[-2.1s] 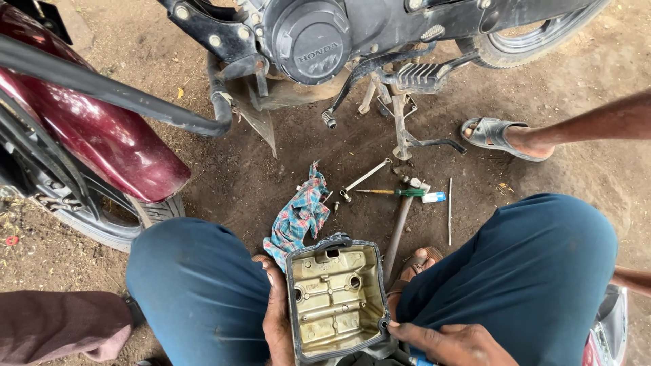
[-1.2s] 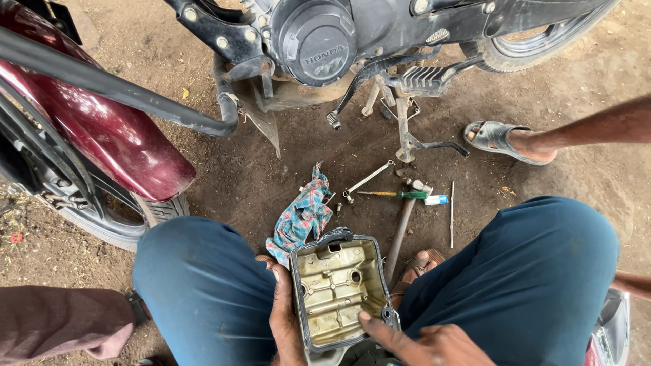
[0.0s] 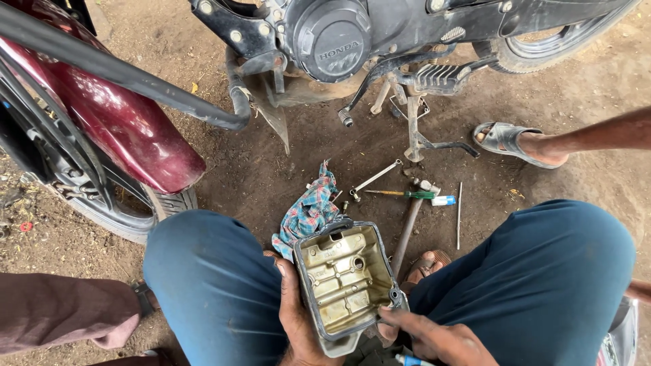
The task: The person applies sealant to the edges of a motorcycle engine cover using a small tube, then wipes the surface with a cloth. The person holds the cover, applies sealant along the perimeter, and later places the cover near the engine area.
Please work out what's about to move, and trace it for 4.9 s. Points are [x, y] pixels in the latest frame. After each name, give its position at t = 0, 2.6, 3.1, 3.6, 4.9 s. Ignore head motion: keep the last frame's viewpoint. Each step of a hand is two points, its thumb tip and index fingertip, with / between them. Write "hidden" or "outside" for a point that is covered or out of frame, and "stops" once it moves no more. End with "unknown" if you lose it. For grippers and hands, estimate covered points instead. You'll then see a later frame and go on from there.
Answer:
black metal engine cover with golden interior: [348, 283] hidden hidden [335, 274] [335, 269]
small blue and white sealant tube: [412, 360] hidden hidden [369, 330] [388, 290]

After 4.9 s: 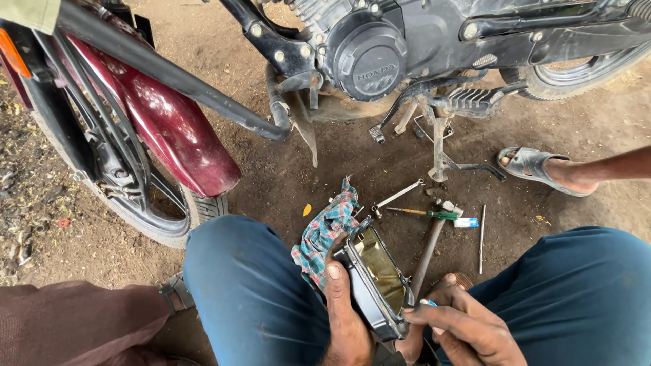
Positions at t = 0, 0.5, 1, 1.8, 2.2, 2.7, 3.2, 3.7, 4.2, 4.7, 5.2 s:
black metal engine cover with golden interior: [376, 281] [379, 285] [376, 283] [371, 277] [371, 278] [369, 278] [374, 285] [377, 286] [380, 288] [386, 288] [397, 293]
small blue and white sealant tube: [430, 305] [430, 300] [426, 311] [432, 310] [422, 321] [421, 322] [421, 301] [424, 311] [431, 306] [433, 310] [440, 308]
left hand: [329, 260]/[355, 238] [337, 266]/[351, 233] [327, 268]/[352, 240] [311, 266]/[356, 246] [315, 268]/[353, 249] [330, 270]/[336, 230] [361, 290]/[346, 236] [367, 293]/[348, 238] [373, 296]/[357, 239] [374, 309]/[362, 241] [390, 331]/[370, 245]
right hand: [431, 324]/[415, 311] [414, 329]/[413, 325] [409, 335]/[403, 320] [418, 339]/[407, 313] [407, 344]/[397, 317] [405, 342]/[395, 312] [400, 342]/[399, 292] [402, 344]/[404, 299] [418, 317]/[407, 289] [437, 311]/[436, 286] [445, 321]/[452, 287]

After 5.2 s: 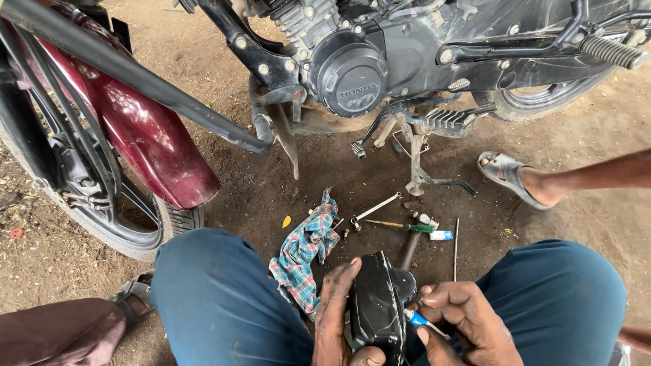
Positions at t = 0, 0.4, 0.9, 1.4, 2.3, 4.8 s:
black metal engine cover with golden interior: [380, 307] [381, 310] [379, 312] [378, 316] [360, 305] [400, 336]
small blue and white sealant tube: [420, 321] [420, 333] [410, 345] outside hidden [475, 350]
left hand: [374, 346]/[353, 259] [361, 330]/[357, 261] [351, 314]/[364, 263] [344, 306]/[364, 261] [294, 285]/[351, 265] [341, 301]/[402, 290]
right hand: [425, 334]/[432, 300] [423, 338]/[422, 302] [408, 350]/[399, 296] [411, 363]/[390, 329] outside/[392, 359] [485, 359]/[451, 303]

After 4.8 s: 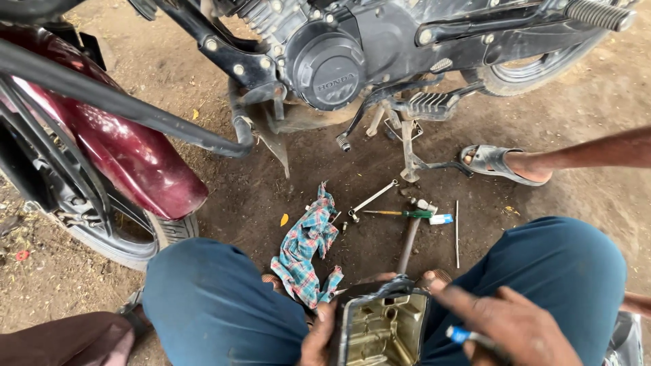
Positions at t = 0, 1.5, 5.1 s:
black metal engine cover with golden interior: [382, 330] [397, 344] hidden
left hand: [319, 301]/[384, 283] [338, 335]/[407, 308] unknown
right hand: [473, 343]/[436, 290] [463, 334]/[461, 306] [371, 274]/[357, 264]

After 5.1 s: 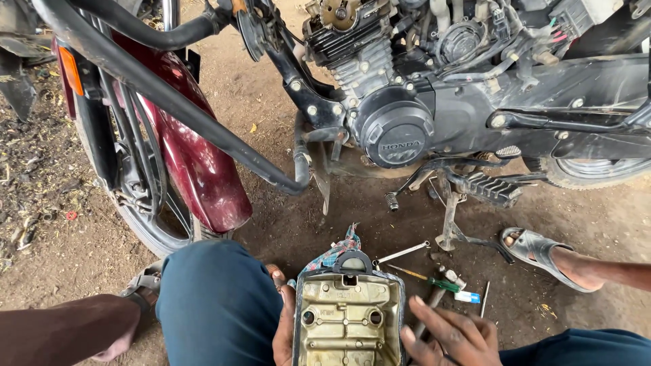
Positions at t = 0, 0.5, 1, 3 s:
black metal engine cover with golden interior: hidden hidden [390, 345] [391, 362]
right hand: [414, 346]/[402, 333] [420, 352]/[418, 332] [417, 344]/[427, 293] [445, 361]/[440, 345]

